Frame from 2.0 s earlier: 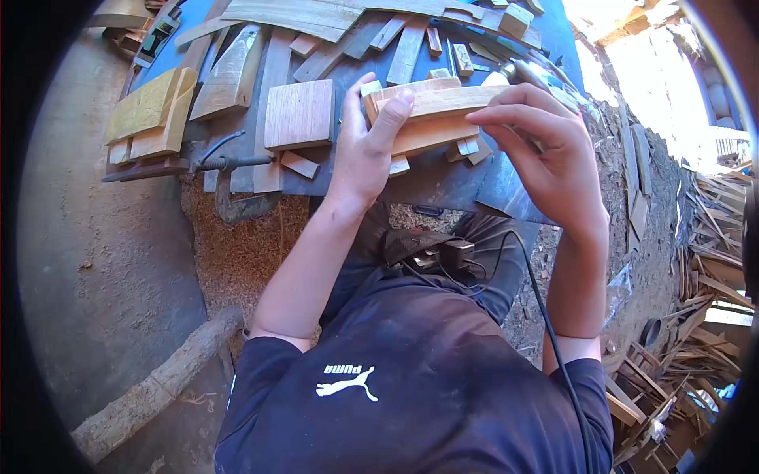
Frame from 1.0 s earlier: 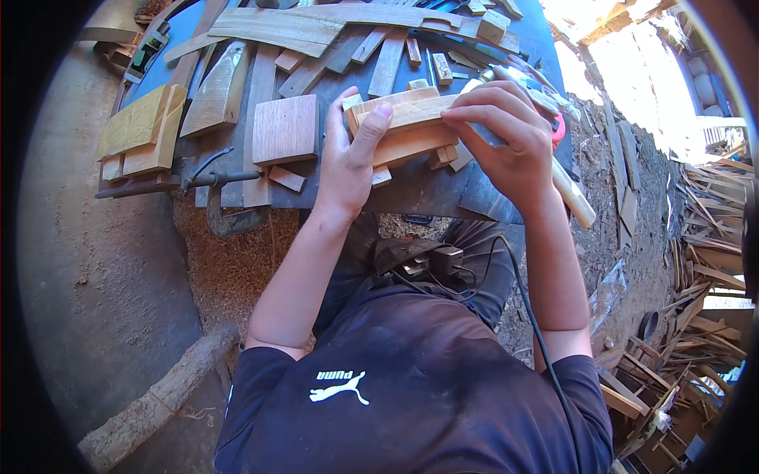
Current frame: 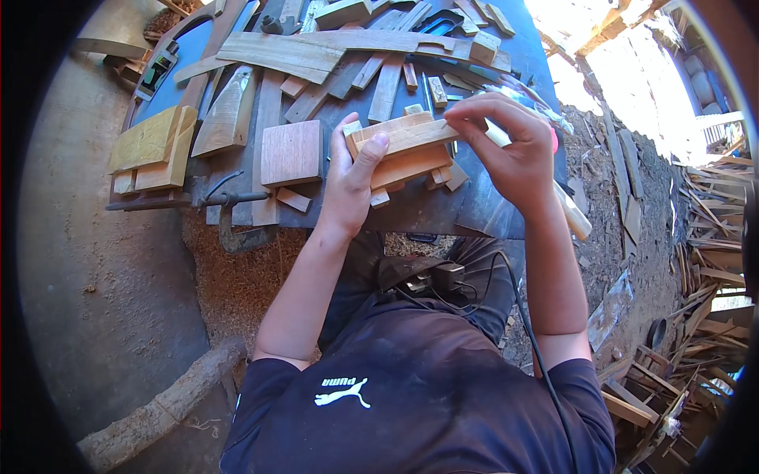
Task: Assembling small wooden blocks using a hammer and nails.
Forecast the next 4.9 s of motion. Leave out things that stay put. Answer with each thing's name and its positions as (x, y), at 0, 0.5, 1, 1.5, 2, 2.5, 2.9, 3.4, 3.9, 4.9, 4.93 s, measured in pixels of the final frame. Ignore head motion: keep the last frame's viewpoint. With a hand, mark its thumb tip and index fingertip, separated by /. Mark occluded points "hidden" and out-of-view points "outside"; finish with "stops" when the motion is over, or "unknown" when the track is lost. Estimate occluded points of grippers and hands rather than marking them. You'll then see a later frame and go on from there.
narrow wooden strip: (415, 135) (406, 135) (416, 137) (419, 138) (420, 139) (414, 137) (410, 137) (406, 136) (407, 133) (394, 137) (393, 137)
left hand: (379, 135)/(359, 117) (379, 137)/(359, 120) (396, 135)/(368, 118) (395, 135)/(369, 118) (398, 136)/(371, 118) (382, 135)/(364, 120) (379, 137)/(357, 117) (373, 136)/(353, 116) (343, 135)/(356, 114) (353, 141)/(352, 122) (354, 140)/(353, 121)
right hand: (456, 127)/(454, 116) (448, 130)/(449, 119) (450, 130)/(455, 123) (451, 128)/(459, 119) (454, 129)/(459, 118) (454, 143)/(457, 134) (444, 150)/(448, 139) (438, 148)/(444, 143) (444, 147)/(448, 142) (435, 156)/(433, 149) (437, 155)/(435, 148)

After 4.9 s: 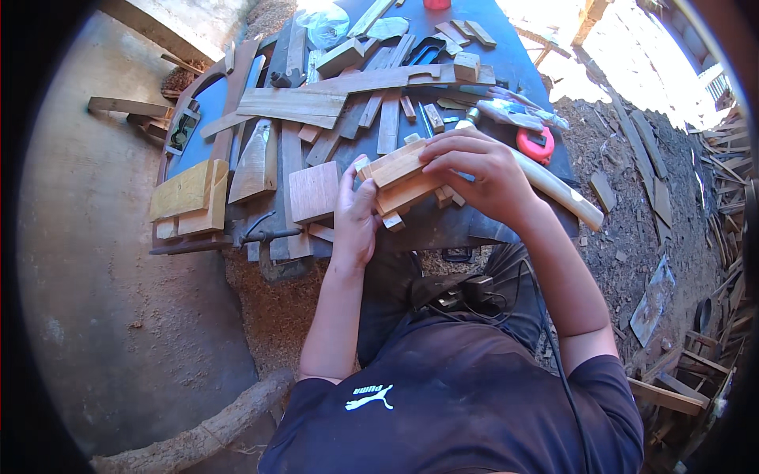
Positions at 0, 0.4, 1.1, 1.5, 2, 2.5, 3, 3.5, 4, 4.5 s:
left hand: (367, 175)/(366, 158) (370, 178)/(363, 162) (384, 199)/(366, 164) (379, 208)/(360, 182) (370, 216)/(372, 190) (372, 223)/(375, 194) (377, 223)/(376, 191) (382, 222)/(377, 190) (385, 224)/(377, 190) (388, 225)/(377, 189)

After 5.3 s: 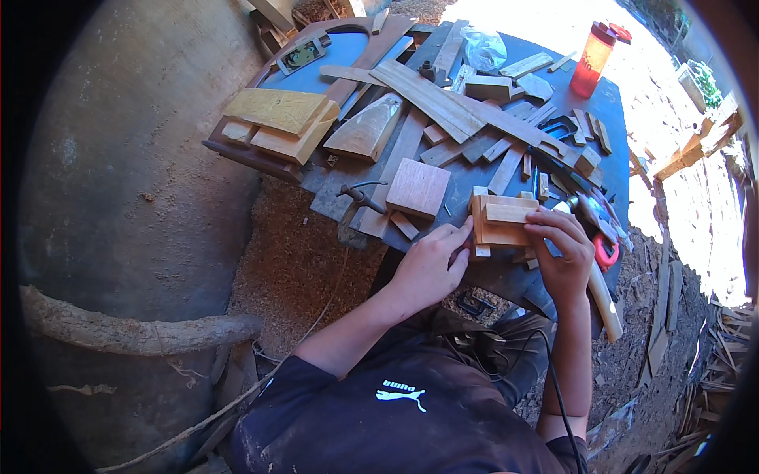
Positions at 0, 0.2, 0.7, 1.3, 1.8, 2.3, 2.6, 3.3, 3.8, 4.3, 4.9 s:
narrow wooden strip: (510, 213) (509, 213) (509, 213) (508, 213) (507, 212) (509, 211) (532, 213) (532, 209) (536, 207) (530, 207) (529, 205)
left hand: (465, 253)/(471, 217) (465, 253)/(470, 216) (467, 247)/(477, 214) (473, 248)/(479, 218) (466, 248)/(478, 217) (499, 226)/(508, 197) (495, 223)/(506, 204) (508, 214)/(507, 201) (513, 210)/(519, 195) (510, 210)/(520, 193) (509, 209)/(516, 189)
right hand: (531, 235)/(530, 228) (531, 234)/(531, 227) (532, 235)/(531, 228) (531, 233)/(529, 224) (532, 231)/(529, 222) (530, 233)/(527, 222) (594, 239)/(597, 231) (554, 286)/(557, 276) (555, 280)/(558, 269) (534, 218)/(537, 213) (549, 211)/(553, 206)

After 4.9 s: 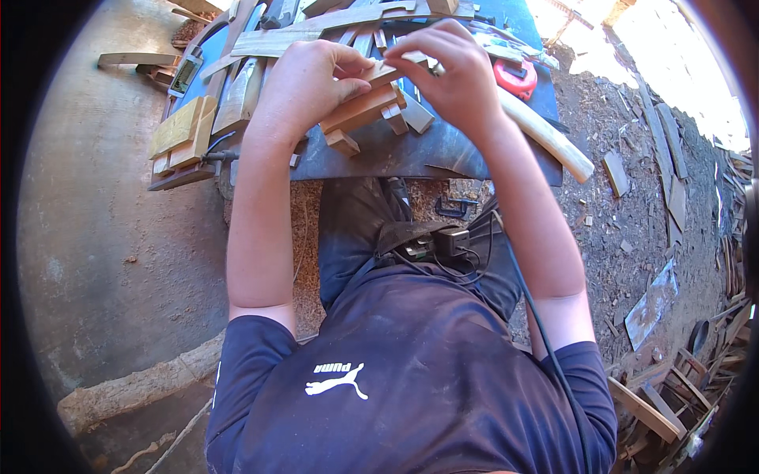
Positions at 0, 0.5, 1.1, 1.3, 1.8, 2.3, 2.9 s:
narrow wooden strip: (385, 72) (384, 75) (384, 71) (380, 71) (376, 74) (458, 156) (463, 158)
left hand: (361, 87)/(363, 66) (362, 87)/(362, 66) (368, 85)/(361, 64) (378, 79)/(364, 63) (382, 89)/(371, 58) (451, 170)/(454, 136) (457, 169)/(463, 120)
right hand: (392, 63)/(392, 55) (378, 61)/(373, 50) (381, 56)/(375, 50) (376, 59)/(370, 53) (386, 64)/(386, 53) (470, 154)/(474, 147) (474, 158)/(476, 149)

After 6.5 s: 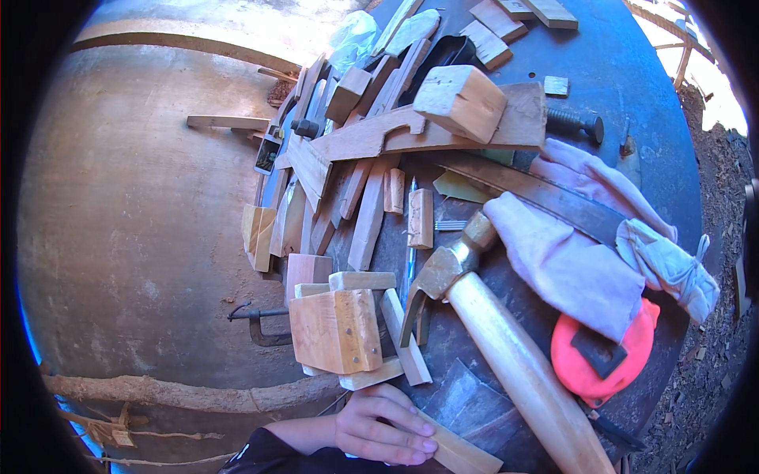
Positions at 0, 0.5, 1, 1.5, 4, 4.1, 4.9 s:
narrow wooden strip: (453, 450) (471, 445) (480, 446) (493, 432) (466, 445) (467, 446) (470, 430)
left hand: (413, 457)/(419, 455) (442, 439)/(441, 444) (469, 423)/(466, 433) (484, 416)/(494, 422) (452, 422)/(457, 429) (452, 422)/(457, 430) (465, 419)/(464, 411)

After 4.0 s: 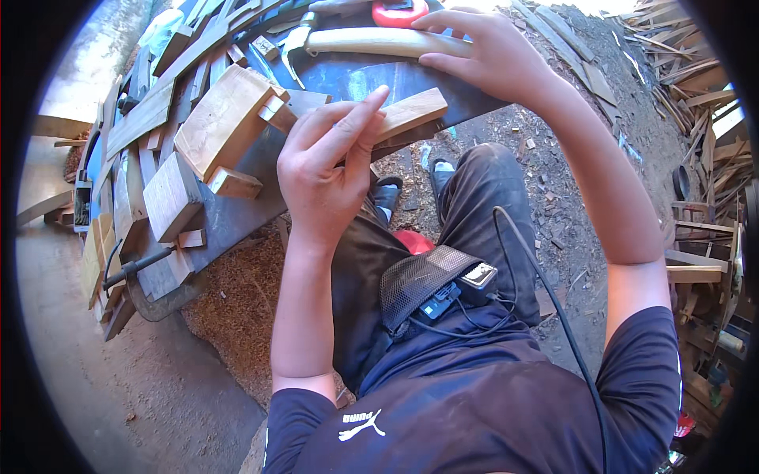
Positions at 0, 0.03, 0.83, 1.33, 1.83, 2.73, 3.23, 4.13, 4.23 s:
claw hammer with wooden handle: (385, 43) (385, 43) (562, 58) (478, 144) (461, 139) (468, 135) (478, 137) (483, 129) (485, 124)
left hand: (376, 118)/(382, 86) (377, 120)/(383, 87) (383, 122)/(375, 93) (382, 122)/(371, 114) (390, 122)/(380, 110) stops
right hand: (432, 49)/(423, 26) (430, 54)/(421, 25) (563, 39)/(514, 3) (468, 144)/(441, 74) (468, 141)/(449, 82) (462, 132)/(444, 79) (466, 131)/(443, 66) (477, 133)/(458, 62) (481, 125)/(466, 54)

